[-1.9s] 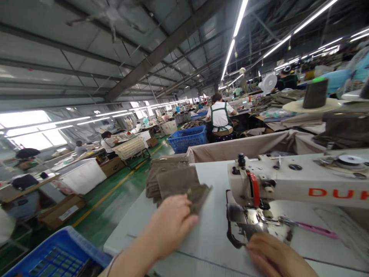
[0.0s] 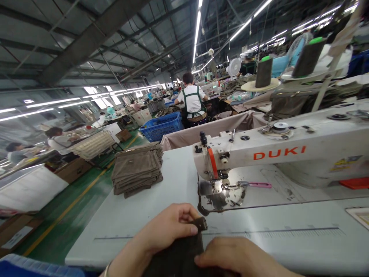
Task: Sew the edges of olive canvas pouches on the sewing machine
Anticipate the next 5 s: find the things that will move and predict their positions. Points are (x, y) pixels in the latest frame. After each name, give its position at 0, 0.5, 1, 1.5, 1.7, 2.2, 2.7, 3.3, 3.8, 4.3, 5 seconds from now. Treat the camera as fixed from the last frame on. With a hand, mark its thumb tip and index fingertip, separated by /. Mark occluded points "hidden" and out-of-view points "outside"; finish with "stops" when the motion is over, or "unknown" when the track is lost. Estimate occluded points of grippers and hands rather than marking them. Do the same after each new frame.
olive canvas zip pouch: (179, 252) (191, 196) (192, 202) (192, 200) (192, 200) (193, 199) (194, 199) (192, 196) (194, 190) stops
right hand: (213, 269)/(197, 268) (220, 199)/(217, 201) (223, 205)/(218, 205) (223, 207)/(216, 205) (223, 206)/(216, 204) (227, 204)/(217, 203) (229, 195)/(225, 194) (227, 218)/(221, 219) (232, 212)/(222, 213) (232, 208)/(223, 210) (231, 211)/(222, 210)

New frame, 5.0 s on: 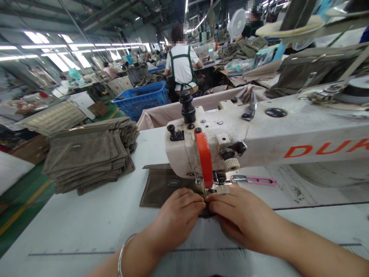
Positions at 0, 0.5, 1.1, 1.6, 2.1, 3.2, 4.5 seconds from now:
olive canvas zip pouch: (173, 187) (172, 186) (172, 186) (171, 177) (170, 169) (181, 228) (182, 219)
left hand: (201, 209)/(210, 209) (204, 206)/(207, 208) (203, 208)/(209, 210) (201, 196)/(205, 198) (196, 182)/(200, 182) (194, 205)/(209, 196) (169, 214)/(176, 207)
right hand: (221, 217)/(209, 215) (222, 214)/(210, 215) (221, 219)/(206, 214) (218, 206)/(205, 198) (215, 200)/(206, 190) (214, 207)/(201, 197) (207, 207)/(204, 205)

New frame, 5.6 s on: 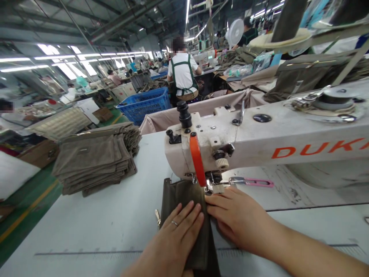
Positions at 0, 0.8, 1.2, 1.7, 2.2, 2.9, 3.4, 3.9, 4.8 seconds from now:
olive canvas zip pouch: (184, 219) (186, 219) (187, 219) (185, 216) (183, 196) (181, 183) (179, 182) (176, 174) (173, 213)
left hand: (185, 261)/(207, 218) (206, 272)/(216, 260) (206, 273)/(216, 265) (206, 269)/(215, 266) (201, 236)/(211, 237) (197, 202)/(203, 201) (199, 203)/(206, 201) (196, 191)/(202, 192) (202, 210)/(203, 198)
right hand: (216, 216)/(208, 214) outside outside (224, 276)/(212, 271) (221, 248)/(208, 243) (220, 211)/(206, 206) (221, 211)/(207, 207) (216, 204)/(204, 196) (219, 205)/(206, 198)

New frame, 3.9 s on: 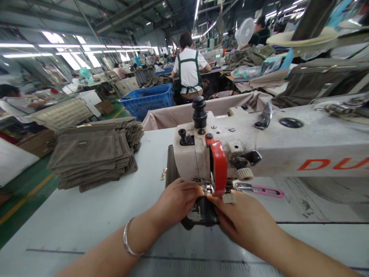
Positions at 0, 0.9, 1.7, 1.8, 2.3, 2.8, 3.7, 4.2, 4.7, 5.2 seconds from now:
olive canvas zip pouch: (179, 175) (175, 217) (176, 226) (176, 224) (176, 215) (175, 196) (175, 190) (174, 191) (172, 192) (173, 185)
left hand: (199, 195)/(206, 196) (205, 216)/(207, 203) (203, 254)/(217, 236) (202, 253)/(216, 237) (202, 243)/(216, 229) (205, 218)/(209, 204) (202, 211)/(208, 206) (202, 211)/(207, 202) (206, 209)/(211, 208) (203, 200)/(208, 202)
right hand: (221, 210)/(208, 200) (223, 211)/(210, 203) (228, 213)/(215, 210) (229, 211)/(213, 204) (226, 213)/(209, 204) (226, 212)/(208, 199) (220, 210)/(214, 212) (216, 214)/(216, 210) (217, 212)/(211, 214) (217, 203)/(206, 202)

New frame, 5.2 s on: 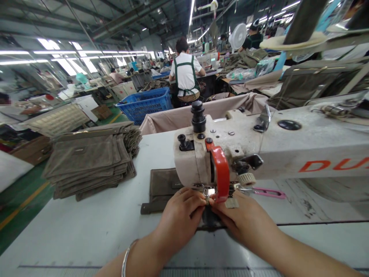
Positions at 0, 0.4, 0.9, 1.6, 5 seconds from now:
olive canvas zip pouch: (86, 155) (86, 155) (86, 155) (86, 155) (111, 265)
left hand: (204, 205)/(210, 206) (203, 199)/(208, 201) (202, 197)/(206, 199) (202, 196)/(206, 197) (122, 258)/(118, 262)
right hand: (219, 207)/(208, 206) (219, 204)/(207, 199) (218, 201)/(208, 197) (218, 201)/(210, 198) (216, 240)/(207, 226)

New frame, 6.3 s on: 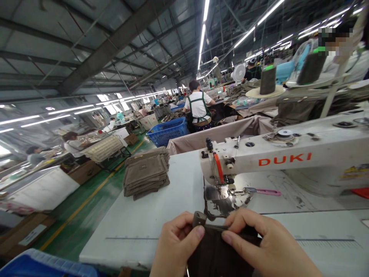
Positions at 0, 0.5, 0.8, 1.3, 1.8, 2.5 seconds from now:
olive canvas zip pouch: (212, 248) (193, 252) (190, 208) (197, 208) stops
left hand: (206, 227)/(204, 231) (211, 235)/(210, 235) (209, 191)/(208, 189) (215, 201)/(222, 195) stops
right hand: (227, 233)/(232, 240) (228, 261)/(207, 266) (217, 217)/(217, 220) (229, 214)/(226, 217) (229, 215)/(228, 219) (229, 215)/(229, 217)

